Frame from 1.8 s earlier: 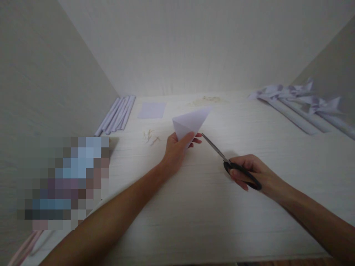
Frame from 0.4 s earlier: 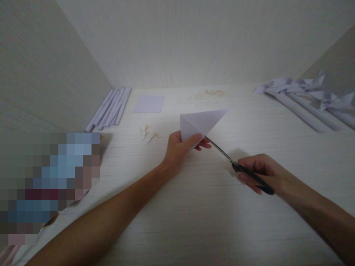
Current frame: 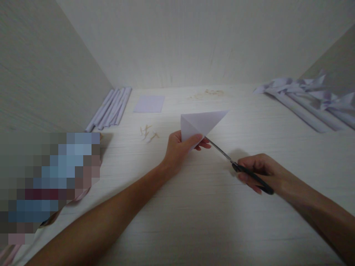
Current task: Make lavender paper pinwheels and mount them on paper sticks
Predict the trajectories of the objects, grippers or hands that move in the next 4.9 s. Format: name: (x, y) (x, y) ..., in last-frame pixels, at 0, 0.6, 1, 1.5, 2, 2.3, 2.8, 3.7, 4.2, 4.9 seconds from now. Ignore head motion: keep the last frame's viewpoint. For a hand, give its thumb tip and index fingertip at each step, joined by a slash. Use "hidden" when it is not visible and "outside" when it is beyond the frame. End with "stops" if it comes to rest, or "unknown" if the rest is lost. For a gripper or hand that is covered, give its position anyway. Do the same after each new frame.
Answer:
right hand: (232, 177)/(253, 185) (233, 178)/(253, 184) (231, 178)/(252, 185) (230, 176)/(250, 183) (240, 176)/(254, 187) (241, 176)/(251, 186) stops

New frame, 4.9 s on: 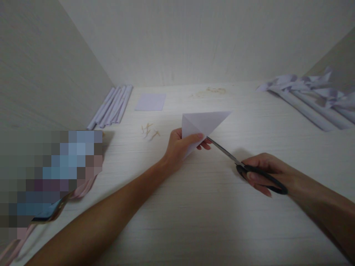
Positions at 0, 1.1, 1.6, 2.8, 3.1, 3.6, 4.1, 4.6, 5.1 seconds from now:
black-handled scissors: (240, 164) (240, 164) (241, 165) (241, 165) (241, 165) (245, 165) (255, 112) (205, 86) (198, 94)
right hand: (245, 176)/(256, 186) (244, 178)/(257, 186) (245, 177)/(256, 185) (248, 177)/(257, 187) (249, 178)/(258, 187) (259, 181)/(261, 188) (251, 129)/(249, 136) (211, 91)/(212, 88) (202, 97)/(205, 96)

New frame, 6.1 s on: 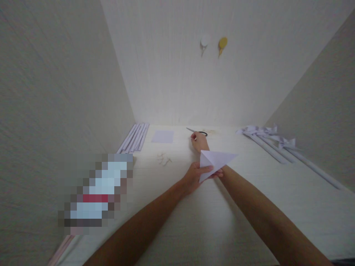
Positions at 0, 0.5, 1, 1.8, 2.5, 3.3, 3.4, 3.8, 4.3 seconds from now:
creased lavender paper square: (214, 160) (200, 154) (206, 157) (208, 164) (208, 163) (209, 166) stops
left hand: (216, 167)/(219, 168) (203, 158)/(206, 163) (206, 161)/(207, 169) (202, 159)/(211, 172) (202, 159)/(203, 162) (208, 167)/(206, 165) stops
right hand: (194, 139)/(190, 138) (209, 153)/(205, 156) (213, 166)/(213, 156) (220, 155)/(216, 156) (216, 165)/(214, 158) (213, 160)/(210, 160) stops

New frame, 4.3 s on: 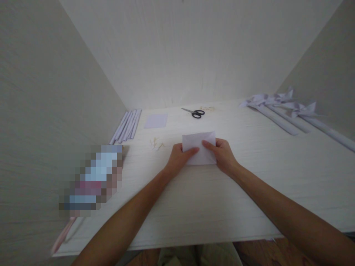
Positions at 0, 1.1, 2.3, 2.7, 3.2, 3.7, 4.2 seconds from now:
creased lavender paper square: (199, 149) (199, 150) (199, 153) (200, 147) (207, 141) (207, 142) (197, 133)
left hand: (199, 148)/(197, 147) (190, 139)/(191, 143) (185, 136)/(185, 147) (190, 139)/(185, 152) (199, 147)/(200, 155) (199, 146)/(199, 156) (190, 139)/(192, 148)
right hand: (202, 142)/(200, 142) (206, 137)/(204, 142) (207, 135)/(207, 143) (213, 133)/(215, 143) (221, 127)/(219, 135) (219, 128)/(214, 134) (209, 135)/(209, 144)

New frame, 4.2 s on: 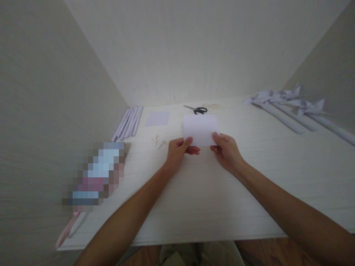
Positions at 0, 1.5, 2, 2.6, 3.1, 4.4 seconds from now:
creased lavender paper square: (200, 130) (181, 127) (170, 126) (173, 127) (177, 125) (188, 109)
black-handled scissors: (195, 109) (195, 109) (193, 110) (195, 108) (219, 126) (211, 150)
left hand: (193, 136)/(194, 146) (182, 132)/(180, 128) (172, 130)/(169, 126) (174, 130)/(172, 128) (183, 131)/(183, 131) (192, 120)/(192, 116)
right hand: (212, 133)/(212, 142) (210, 121)/(219, 134) (201, 109)/(201, 110) (199, 110)/(200, 111) (219, 132)/(215, 136) (209, 157)/(212, 166)

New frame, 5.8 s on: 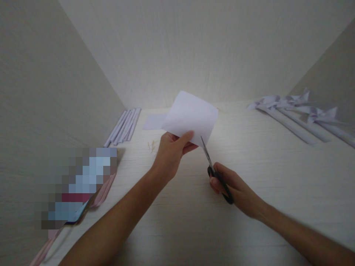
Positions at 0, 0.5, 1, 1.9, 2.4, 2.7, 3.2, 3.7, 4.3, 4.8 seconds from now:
creased lavender paper square: (191, 119) (191, 119) (191, 119) (191, 120) (191, 118) (191, 118) (192, 118) (193, 120) (196, 122) (199, 123)
left hand: (196, 131)/(196, 128) (196, 131)/(196, 129) (196, 130)/(196, 128) (196, 130)/(196, 126) (196, 131)/(197, 126) (196, 131)/(197, 127) (197, 130)/(198, 126) (198, 131)/(198, 127) (202, 134)/(203, 133) (203, 137)/(204, 133)

